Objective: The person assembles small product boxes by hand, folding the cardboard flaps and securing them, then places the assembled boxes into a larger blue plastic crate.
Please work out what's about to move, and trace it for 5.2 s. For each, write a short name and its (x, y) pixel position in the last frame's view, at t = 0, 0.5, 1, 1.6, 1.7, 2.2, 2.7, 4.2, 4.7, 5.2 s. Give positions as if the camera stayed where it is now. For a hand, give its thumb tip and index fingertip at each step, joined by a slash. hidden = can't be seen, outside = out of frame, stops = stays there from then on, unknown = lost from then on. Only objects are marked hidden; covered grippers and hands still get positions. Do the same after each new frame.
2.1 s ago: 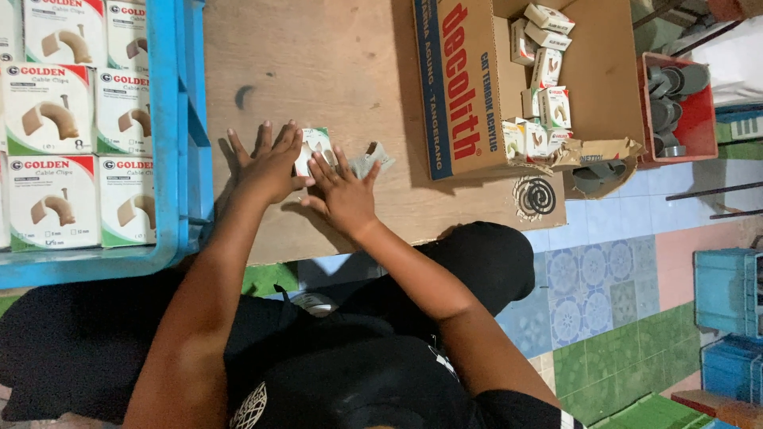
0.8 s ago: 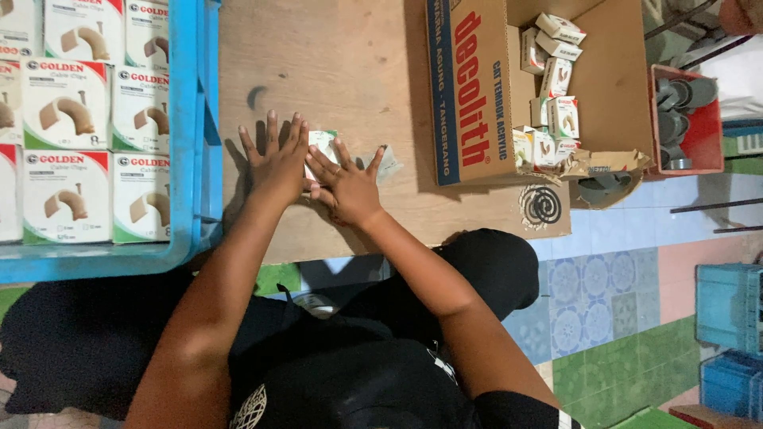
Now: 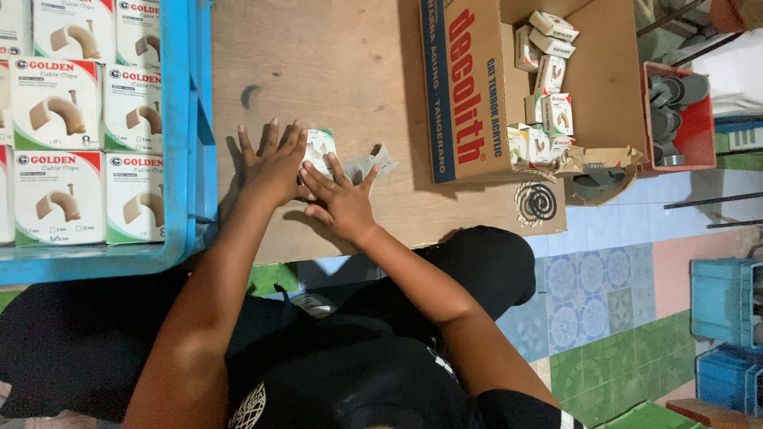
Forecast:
small white cable clip box: (317, 156) (316, 156) (316, 156) (315, 157) (316, 155) (316, 155) (310, 154) (313, 133) (324, 142) (316, 146)
left hand: (308, 190)/(301, 130) (310, 184)/(302, 132) (312, 184)/(303, 131) (304, 182)/(295, 123) (310, 182)/(295, 120) (309, 182)/(301, 125) (309, 182)/(302, 128) (311, 167)/(304, 115) (307, 153)/(315, 138) (314, 176)/(315, 167)
right hand: (302, 212)/(301, 174) (314, 196)/(319, 161) (316, 205)/(325, 166) (301, 173)/(304, 145) (299, 156)/(303, 130) (318, 182)/(319, 151) (306, 167)/(322, 130) (329, 162)/(316, 116) (337, 155)/(349, 118) (345, 164)/(336, 151)

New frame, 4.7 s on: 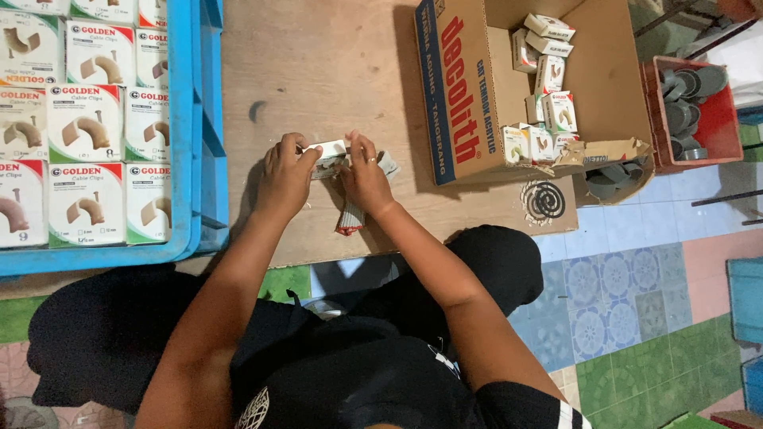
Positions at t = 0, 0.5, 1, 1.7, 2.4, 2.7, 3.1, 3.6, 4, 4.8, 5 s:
left hand: (311, 166)/(317, 153) (320, 188)/(320, 180) (317, 194)/(319, 190) (308, 193)/(313, 154) (314, 196)/(310, 153) (316, 194)/(310, 152) (316, 193)/(311, 152) (315, 195)/(310, 145) (314, 194)/(302, 139) (314, 193)/(309, 148) (317, 191)/(310, 148)
right hand: (341, 168)/(349, 132) (350, 175)/(340, 164) (356, 177)/(354, 161) (325, 216)/(327, 175) (325, 190)/(330, 155) (321, 226)/(331, 186) (319, 174)/(330, 144) (314, 176)/(321, 147) (309, 202)/(311, 168) (314, 197)/(322, 163) (319, 207)/(324, 177)

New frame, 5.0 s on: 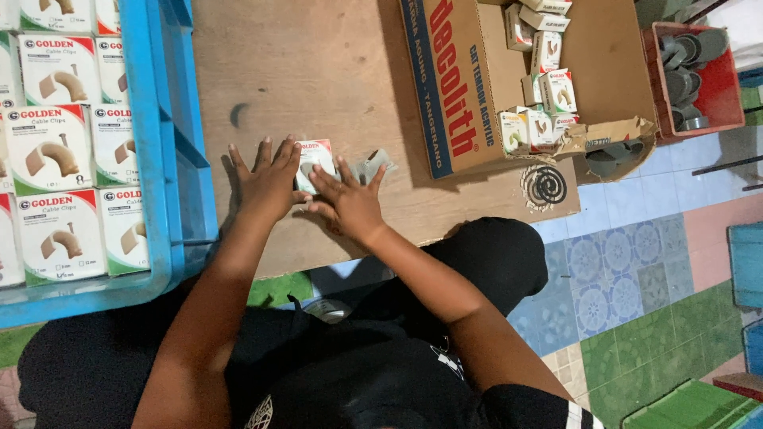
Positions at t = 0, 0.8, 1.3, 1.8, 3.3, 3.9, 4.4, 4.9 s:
right hand: (309, 209)/(312, 176) (309, 221)/(304, 187) (332, 212)/(323, 184) (312, 196)/(320, 158) (292, 176)/(300, 143) (299, 193)/(303, 158) (313, 224)/(309, 195) (310, 219)/(312, 192)

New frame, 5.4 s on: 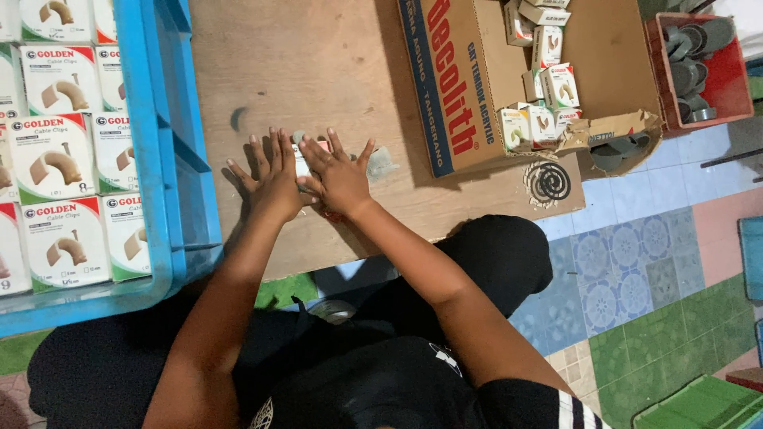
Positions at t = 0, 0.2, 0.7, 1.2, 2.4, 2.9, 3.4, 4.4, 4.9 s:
left hand: (309, 192)/(281, 133) (302, 192)/(281, 132) (310, 192)/(289, 133) (316, 191)/(291, 134) (316, 191)/(291, 135) (307, 185)/(291, 132) (306, 185)/(290, 130) (310, 199)/(293, 139) (313, 194)/(293, 143)
right hand: (296, 179)/(301, 147) (300, 196)/(299, 167) (312, 211)/(308, 183) (310, 216)/(315, 181) (326, 227)/(330, 188) (302, 192)/(303, 164) (305, 204)/(306, 175) (310, 195)/(321, 152) (326, 200)/(317, 155)

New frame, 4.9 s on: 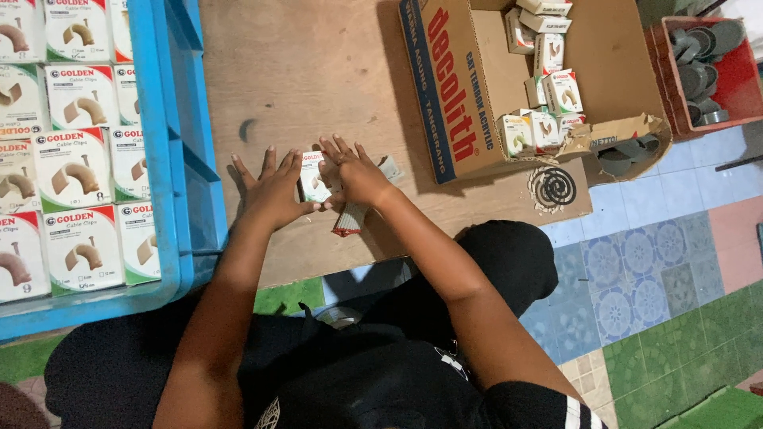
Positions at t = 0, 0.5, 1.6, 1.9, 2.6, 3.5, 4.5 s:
small white cable clip box: (315, 178) (316, 162) (316, 170) (315, 172) (314, 179) stops
left hand: (315, 203)/(296, 155) (306, 193)/(302, 139) (306, 187)/(310, 178) (309, 202)/(312, 181) (311, 206)/(310, 178) (311, 208)/(304, 178) (312, 208)/(297, 159)
right hand: (329, 209)/(319, 166) (320, 188)/(319, 156) (331, 181)/(330, 164) (330, 191)/(332, 175) (348, 182)/(348, 177) (314, 225)/(320, 180) (323, 243)/(317, 200)

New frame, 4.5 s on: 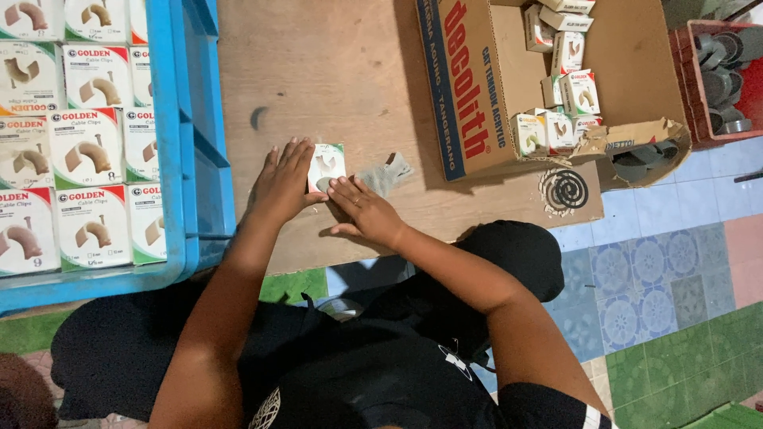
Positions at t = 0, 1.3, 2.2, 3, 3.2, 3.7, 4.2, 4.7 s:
right hand: (331, 233)/(327, 189) (313, 213)/(313, 173) (315, 209)/(330, 164) (323, 215)/(314, 188) (337, 210)/(327, 191) (311, 201)/(310, 162) (304, 183)/(314, 147) (318, 180)/(332, 146)

